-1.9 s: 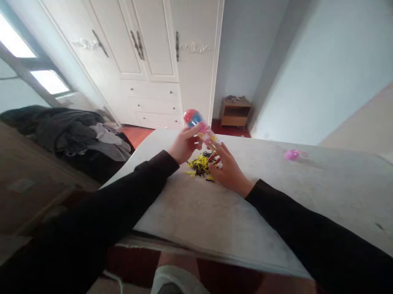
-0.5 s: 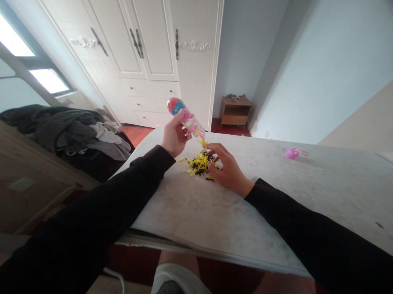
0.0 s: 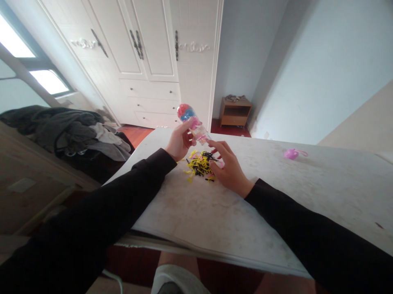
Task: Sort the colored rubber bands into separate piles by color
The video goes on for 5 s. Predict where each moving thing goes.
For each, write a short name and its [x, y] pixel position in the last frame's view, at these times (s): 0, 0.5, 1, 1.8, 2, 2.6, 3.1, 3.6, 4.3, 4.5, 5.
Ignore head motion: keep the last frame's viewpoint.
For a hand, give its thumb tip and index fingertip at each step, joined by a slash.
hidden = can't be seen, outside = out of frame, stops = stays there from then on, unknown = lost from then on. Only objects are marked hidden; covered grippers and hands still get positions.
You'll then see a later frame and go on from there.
clear plastic bottle: [193, 123] [191, 119] [214, 142] [207, 135] [198, 129] [206, 132] [207, 131] [205, 131] [194, 123] [194, 123] [202, 130]
left hand: [195, 117]/[199, 125] [199, 117]/[198, 126] [219, 154]/[213, 155] [216, 139]/[213, 141] [204, 123]/[206, 134] [211, 126]/[218, 138] [210, 124]/[215, 136] [210, 124]/[213, 136] [195, 113]/[204, 124] [194, 111]/[203, 121] [205, 120]/[210, 133]
right hand: [213, 162]/[203, 141] [217, 158]/[212, 144] [225, 149]/[228, 119] [212, 155]/[220, 121] [215, 155]/[217, 129] [208, 164]/[203, 139] [210, 163]/[205, 133] [211, 163]/[207, 132] [209, 166]/[200, 143] [212, 164]/[204, 138] [208, 164]/[202, 137]

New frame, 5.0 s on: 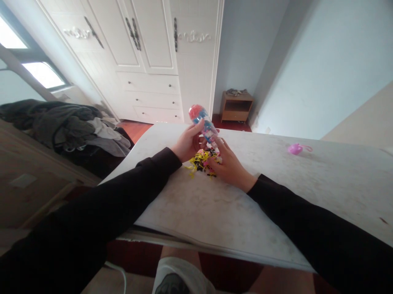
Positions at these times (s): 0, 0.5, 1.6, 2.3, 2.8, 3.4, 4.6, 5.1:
clear plastic bottle: [203, 124] [195, 119] [195, 121] [205, 124] [196, 118] [213, 133] [211, 132] [204, 127]
left hand: [207, 114]/[212, 127] [195, 107]/[204, 114] [196, 107]/[206, 120] [208, 114]/[214, 126] [202, 112]/[204, 121] [222, 141]/[218, 135] [220, 136]/[214, 138] [212, 119]/[206, 131]
right hand: [210, 159]/[204, 131] [213, 156]/[208, 147] [208, 162]/[213, 168] [212, 160]/[206, 132] [215, 158]/[209, 144] [223, 147]/[223, 132] [221, 147]/[222, 137] [222, 147]/[222, 143]

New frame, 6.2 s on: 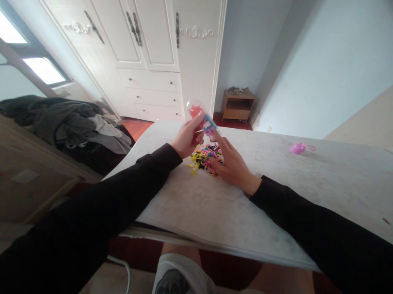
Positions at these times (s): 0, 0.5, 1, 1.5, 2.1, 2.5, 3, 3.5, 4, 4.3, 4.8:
clear plastic bottle: [202, 120] [199, 115] [212, 127] [212, 129] [213, 128] [203, 125] [199, 120] [207, 122] [200, 117] [203, 119] [203, 119]
left hand: [207, 107]/[209, 122] [205, 104]/[208, 114] [220, 128]/[214, 132] [221, 129]/[216, 133] [221, 127]/[215, 133] [207, 107]/[208, 125] [203, 105]/[210, 116] [211, 112]/[213, 126] [203, 104]/[210, 116] [208, 111]/[213, 124] [205, 107]/[213, 120]
right hand: [214, 158]/[208, 130] [216, 156]/[212, 143] [226, 148]/[225, 146] [225, 149]/[224, 149] [225, 149]/[224, 149] [225, 150]/[214, 142] [212, 158]/[202, 142] [214, 156]/[212, 127] [213, 160]/[204, 139] [215, 159]/[210, 128] [214, 161]/[204, 140]

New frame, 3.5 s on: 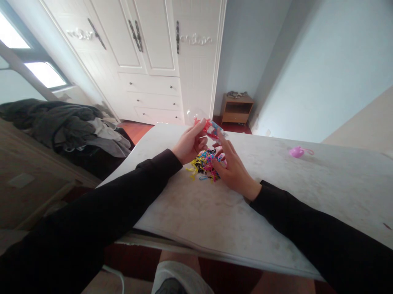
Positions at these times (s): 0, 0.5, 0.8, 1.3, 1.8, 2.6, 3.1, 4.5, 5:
clear plastic bottle: [206, 126] [199, 122] [203, 124] [202, 123] [204, 127] [201, 124] [207, 129] [214, 134] [208, 131]
left hand: [210, 116]/[212, 130] [202, 108]/[209, 121] [207, 115]/[212, 128] [205, 112]/[212, 124] [209, 117]/[212, 130] [201, 108]/[211, 118] [214, 120]/[215, 132] [225, 146]/[217, 141] [209, 120]/[212, 132]
right hand: [213, 160]/[211, 131] [212, 164]/[203, 143] [214, 163]/[209, 132] [213, 165]/[203, 144] [215, 164]/[210, 133] [217, 162]/[212, 146] [216, 162]/[212, 131] [226, 154]/[226, 151] [222, 156]/[214, 138]

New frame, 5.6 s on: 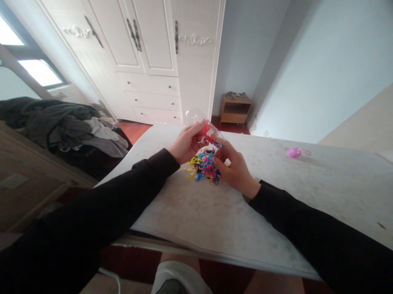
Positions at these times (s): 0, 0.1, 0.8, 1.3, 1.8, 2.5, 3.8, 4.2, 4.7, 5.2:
clear plastic bottle: [203, 127] [203, 128] [197, 124] [200, 127] [207, 130] [204, 128] [207, 131] [203, 128] [209, 134] [231, 140]
left hand: [209, 114]/[209, 129] [207, 113]/[208, 128] [203, 112]/[203, 124] [211, 123]/[206, 131] [219, 134]/[211, 133] [213, 133]/[207, 134] [215, 134]/[209, 134] [211, 125]/[207, 133] [214, 133]/[212, 130] [222, 150]/[215, 138]
right hand: [216, 160]/[209, 139] [216, 159]/[210, 139] [218, 156]/[218, 149] [223, 151]/[223, 154] [223, 151]/[222, 154] [223, 151]/[223, 154] [222, 152]/[222, 156] [224, 151]/[222, 154] [217, 150]/[223, 142] [232, 140]/[236, 136]

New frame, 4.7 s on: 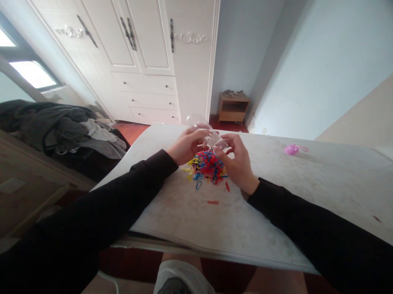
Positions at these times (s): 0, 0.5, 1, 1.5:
clear plastic bottle: [206, 133] [229, 139] [339, 143] hidden
bunch of colored rubber bands: [207, 165] [207, 165] [215, 167] [211, 159]
left hand: [211, 132]/[209, 129] [220, 149]/[212, 137] [218, 185]/[224, 162] [217, 170]/[212, 163]
right hand: [215, 149]/[220, 140] [230, 138]/[234, 134] [336, 128]/[343, 128] unknown

